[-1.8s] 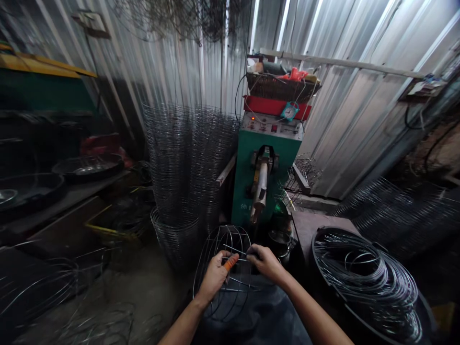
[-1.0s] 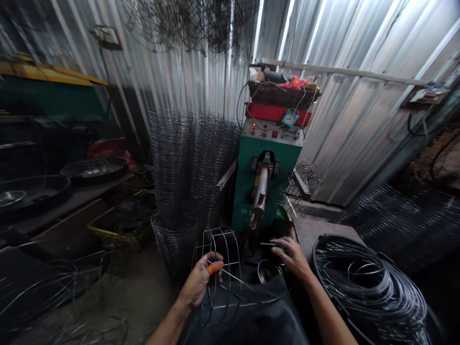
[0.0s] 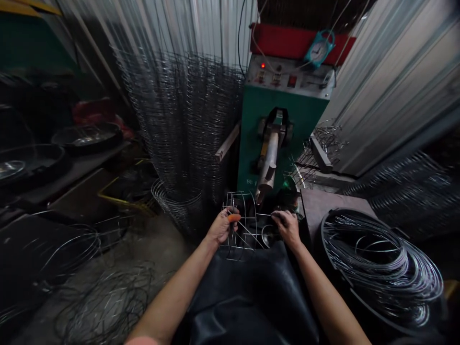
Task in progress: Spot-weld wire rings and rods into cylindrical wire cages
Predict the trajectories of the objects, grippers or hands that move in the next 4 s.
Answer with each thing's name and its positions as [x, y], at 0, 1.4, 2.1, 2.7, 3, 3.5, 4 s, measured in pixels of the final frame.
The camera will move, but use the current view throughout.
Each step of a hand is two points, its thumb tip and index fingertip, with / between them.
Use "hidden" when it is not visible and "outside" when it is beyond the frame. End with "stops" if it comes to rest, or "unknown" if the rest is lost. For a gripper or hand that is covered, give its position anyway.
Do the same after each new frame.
round wire cage with arched handle: [242, 226] [245, 224] [245, 217] [246, 215] [246, 214] [242, 224] [233, 268]
left hand: [242, 217]/[236, 212] [244, 209]/[239, 204] [245, 205]/[238, 201] [247, 202]/[240, 197] [247, 198]/[240, 193] [243, 210]/[237, 203] [213, 227]/[222, 230]
right hand: [273, 214]/[271, 215] [265, 212]/[265, 206] [276, 212]/[274, 212] [277, 209]/[275, 210] [276, 206]/[274, 207] [276, 221]/[273, 216] [326, 284]/[314, 281]

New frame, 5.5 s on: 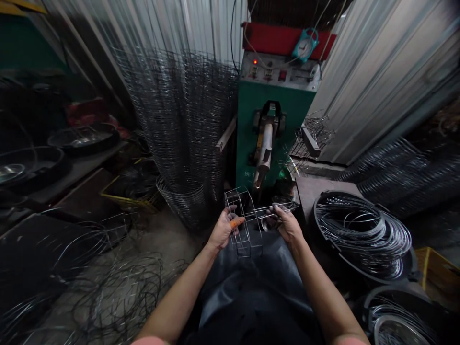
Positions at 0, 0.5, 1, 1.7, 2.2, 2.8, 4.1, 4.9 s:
round wire cage with arched handle: [245, 223] [251, 213] [251, 208] [251, 203] [248, 200] [250, 201] [247, 239] [249, 268]
left hand: [244, 218]/[236, 207] [250, 203]/[241, 198] [252, 194]/[242, 191] [251, 194]/[241, 190] [248, 188]/[239, 186] [249, 189]/[241, 187] [250, 195]/[254, 177] [241, 197]/[249, 190]
right hand: [274, 206]/[275, 206] [272, 190]/[275, 191] [271, 184]/[273, 185] [269, 182]/[270, 183] [265, 177]/[268, 179] [266, 177]/[269, 179] [283, 193]/[281, 188] [266, 199]/[261, 194]

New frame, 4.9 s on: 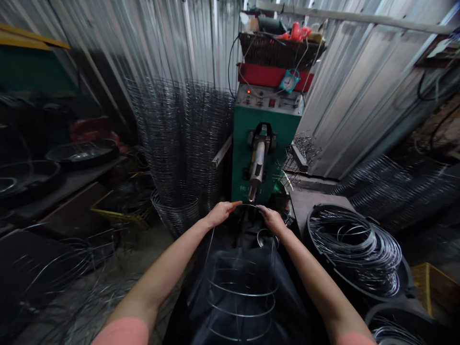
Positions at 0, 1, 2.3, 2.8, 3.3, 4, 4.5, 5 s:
round wire cage with arched handle: [241, 286] [245, 275] [240, 275] [241, 277] [223, 289] [227, 240] [227, 236] [231, 230]
left hand: [234, 209]/[242, 202] [242, 204]/[246, 200] [197, 247]/[201, 250] [207, 277]/[215, 279] [197, 287]/[198, 284] [226, 246]/[218, 242] [225, 238]/[218, 237] [228, 230]/[220, 231]

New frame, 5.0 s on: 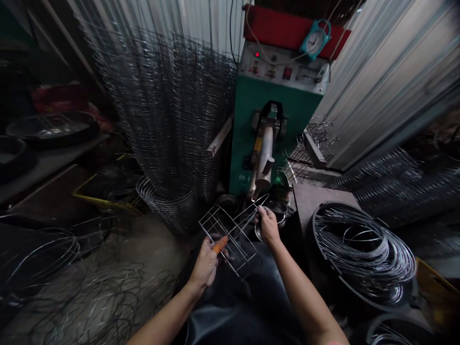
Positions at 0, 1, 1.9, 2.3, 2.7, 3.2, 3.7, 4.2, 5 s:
round wire cage with arched handle: [229, 239] [235, 245] [231, 266] [234, 265] [238, 272] [231, 288] [232, 274] [224, 258] [232, 272]
metal pliers: [338, 322] [338, 322] [338, 322] [338, 322] [338, 322] [338, 322] [332, 316] [335, 323] [301, 279]
left hand: [226, 241]/[217, 237] [231, 244]/[223, 242] [227, 274]/[217, 264] [233, 274]/[223, 264] [236, 283]/[224, 269] [224, 299]/[215, 280] [227, 287]/[217, 272] [228, 280]/[217, 266] [240, 301]/[227, 284]
right hand: [259, 206]/[258, 214] [261, 207]/[258, 213] [265, 235]/[262, 240] [267, 235]/[265, 239] [270, 241]/[269, 245] [276, 274]/[273, 270] [325, 300]/[329, 309] [327, 328]/[326, 317] [298, 290]/[302, 285]

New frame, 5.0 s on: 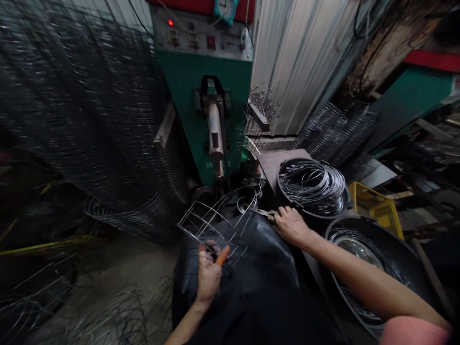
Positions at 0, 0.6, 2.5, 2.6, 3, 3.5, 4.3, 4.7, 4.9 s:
round wire cage with arched handle: [214, 232] [214, 230] hidden [214, 229] [214, 220] [209, 219] [209, 216] [208, 211] [206, 212]
metal pliers: [272, 217] [332, 270] hidden hidden hidden hidden hidden hidden hidden
short wire rod: hidden hidden hidden hidden [325, 226] [235, 187] [224, 180] [223, 175] [222, 175]
right hand: [272, 225]/[275, 222] [345, 262]/[332, 265] [350, 261]/[349, 261] [352, 264]/[352, 264] [327, 228]/[325, 230] [237, 186]/[237, 192] [226, 179]/[226, 184] [226, 174]/[227, 179] [224, 175]/[225, 179]

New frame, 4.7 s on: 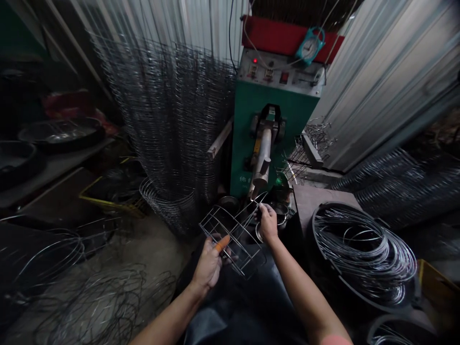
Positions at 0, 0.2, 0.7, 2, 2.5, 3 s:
round wire cage with arched handle: [231, 238] [229, 237] [224, 232] [218, 232] [219, 224] [218, 223]
left hand: [228, 240]/[219, 237] [227, 239]/[217, 235] [226, 239]/[216, 233] [213, 230]/[207, 220] [215, 222]/[209, 212] [214, 214]/[208, 210]
right hand: [260, 203]/[258, 208] [258, 203]/[256, 207] [249, 241]/[246, 241] [257, 208]/[255, 206] [258, 200]/[256, 198] [261, 208]/[259, 201]

